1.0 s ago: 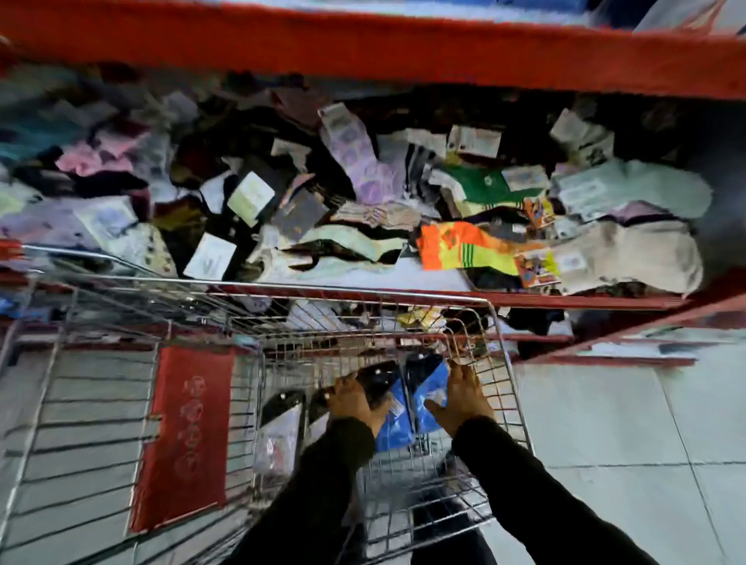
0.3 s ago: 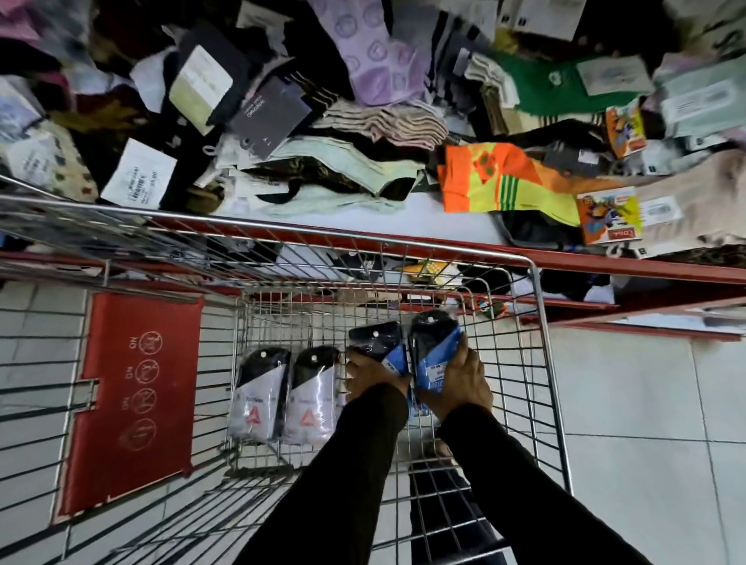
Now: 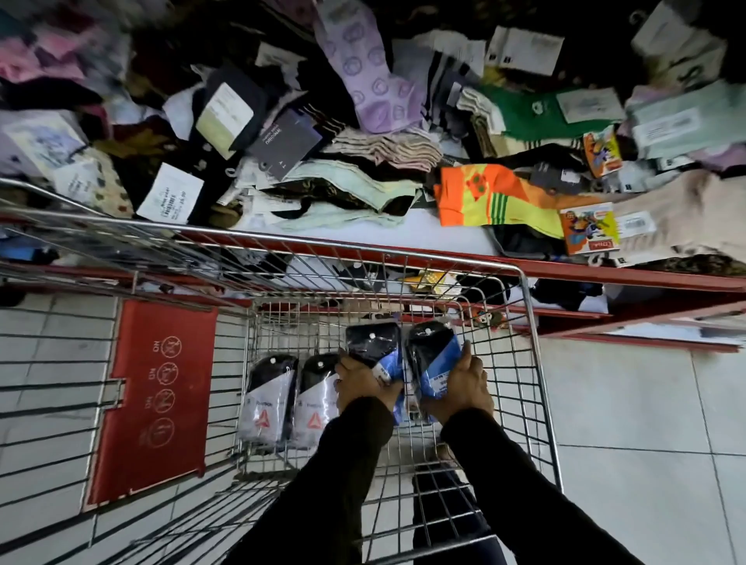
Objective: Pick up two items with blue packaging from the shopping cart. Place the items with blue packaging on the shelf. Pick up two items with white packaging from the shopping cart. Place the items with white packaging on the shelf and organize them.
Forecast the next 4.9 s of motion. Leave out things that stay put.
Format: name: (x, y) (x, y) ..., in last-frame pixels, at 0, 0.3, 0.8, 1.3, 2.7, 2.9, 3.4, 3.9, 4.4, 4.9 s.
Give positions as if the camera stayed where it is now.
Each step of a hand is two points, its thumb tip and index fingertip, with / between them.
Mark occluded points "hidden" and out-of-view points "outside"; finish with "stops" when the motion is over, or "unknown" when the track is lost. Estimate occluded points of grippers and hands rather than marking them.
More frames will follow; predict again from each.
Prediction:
blue and black sock pack: (375, 367) (346, 349) (316, 163) hidden hidden hidden hidden outside stops
blue and black sock pack: (434, 365) (441, 354) (584, 191) hidden hidden hidden hidden outside stops
white and black Reebok sock pack: (268, 400) (268, 400) (268, 400) (268, 400) (268, 400) (272, 393) (272, 390) (254, 334) outside hidden
white and black Reebok sock pack: (316, 400) (316, 400) (316, 400) (316, 400) (316, 400) (313, 394) (331, 387) (348, 340) hidden hidden
left hand: (402, 379)/(337, 355) (382, 374)/(310, 339) (393, 249)/(147, 63) unknown
right hand: (421, 399)/(471, 342) (410, 407)/(481, 348) (481, 323)/(736, 160) unknown

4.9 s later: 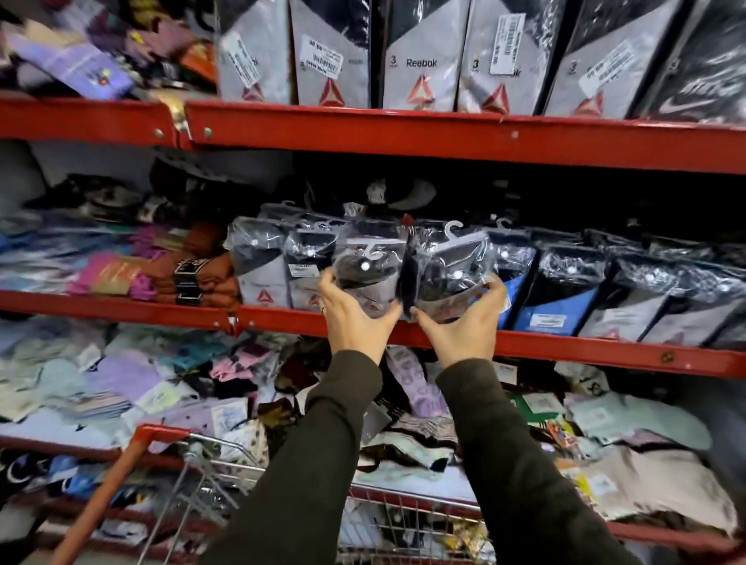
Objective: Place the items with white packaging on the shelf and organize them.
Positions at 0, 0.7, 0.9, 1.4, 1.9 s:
blue and black sock pack: (509, 276) (509, 276) (509, 276) (509, 276) (489, 285)
white and black Reebok sock pack: (369, 280) (377, 276) stops
white and black Reebok sock pack: (452, 280) (438, 279) (436, 276) (434, 279) (434, 271)
left hand: (399, 303)/(339, 274) (391, 306)/(349, 263) (389, 293)/(378, 222) (387, 294)/(405, 227) (496, 304)/(503, 212)
right hand: (415, 309)/(480, 278) (434, 313)/(478, 279) (440, 288)/(472, 230) (431, 310)/(430, 237) (524, 313)/(553, 228)

